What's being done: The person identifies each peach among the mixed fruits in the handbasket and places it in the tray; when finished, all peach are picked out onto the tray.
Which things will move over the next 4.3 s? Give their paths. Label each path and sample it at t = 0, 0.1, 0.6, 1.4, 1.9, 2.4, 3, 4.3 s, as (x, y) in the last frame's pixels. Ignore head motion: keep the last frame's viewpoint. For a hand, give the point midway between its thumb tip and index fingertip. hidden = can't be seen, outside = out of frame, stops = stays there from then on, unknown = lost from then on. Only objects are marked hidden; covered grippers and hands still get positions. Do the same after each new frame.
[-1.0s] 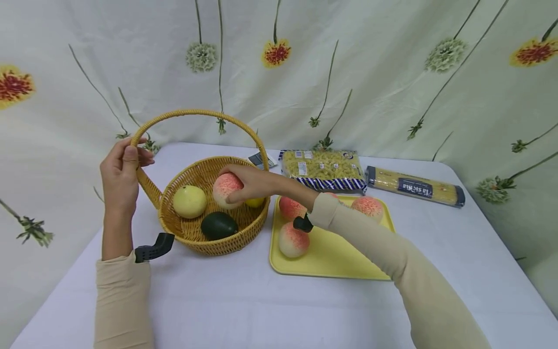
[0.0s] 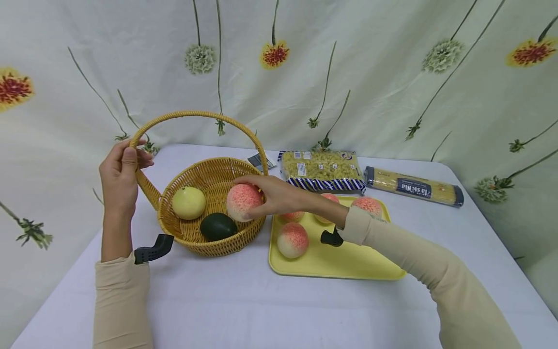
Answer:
pink and cream peach: (244, 203) (245, 204) (252, 205) (268, 211) (281, 215) (295, 216) (313, 221) (329, 237)
right hand: (227, 199) (229, 200) (238, 202) (254, 207) (267, 210) (280, 211) (301, 217) (315, 232)

